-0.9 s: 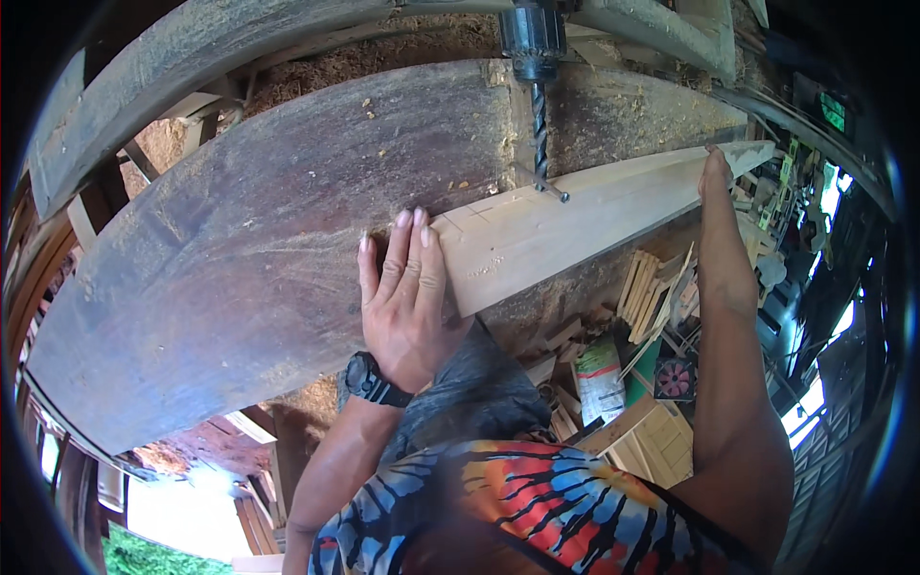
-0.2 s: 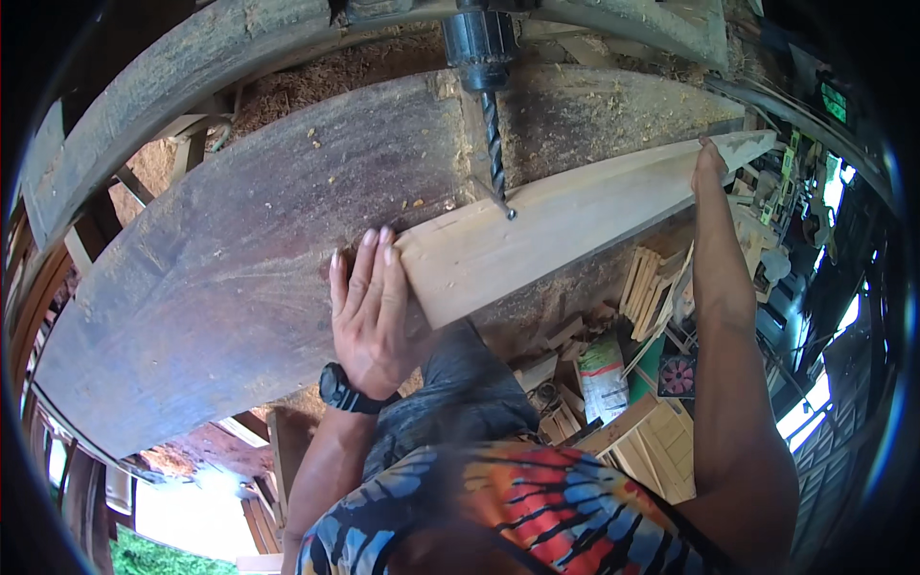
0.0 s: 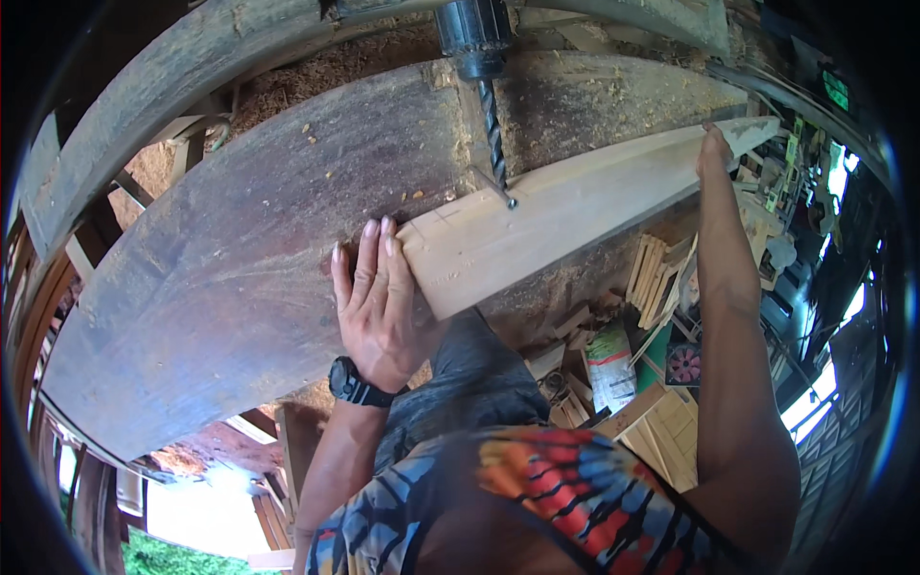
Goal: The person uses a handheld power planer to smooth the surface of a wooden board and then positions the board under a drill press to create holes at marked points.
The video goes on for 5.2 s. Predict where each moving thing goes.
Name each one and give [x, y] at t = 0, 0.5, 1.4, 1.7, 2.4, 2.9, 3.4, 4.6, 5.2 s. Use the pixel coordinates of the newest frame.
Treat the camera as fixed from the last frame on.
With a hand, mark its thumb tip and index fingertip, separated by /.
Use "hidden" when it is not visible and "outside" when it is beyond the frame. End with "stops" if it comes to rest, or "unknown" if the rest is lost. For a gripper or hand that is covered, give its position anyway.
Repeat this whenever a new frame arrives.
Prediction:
long pale wooden board: [592, 197] [603, 186] [547, 191] [536, 203] [517, 174] [513, 157] [587, 221] [685, 229] [704, 235]
left hand: [434, 306]/[395, 230] [441, 304]/[408, 220] [354, 383]/[307, 348] [326, 382]/[296, 370] [316, 370]/[289, 365] [305, 372]/[281, 363] [302, 359]/[264, 343] [349, 344]/[341, 310] [322, 332]/[317, 264]
right hand: [704, 122]/[709, 138] [703, 123]/[708, 142] [700, 154]/[690, 153] [690, 147]/[676, 143] [644, 123]/[646, 129] [643, 119]/[647, 134] [663, 191]/[642, 167] [414, 439]/[415, 430] [428, 414]/[423, 411]

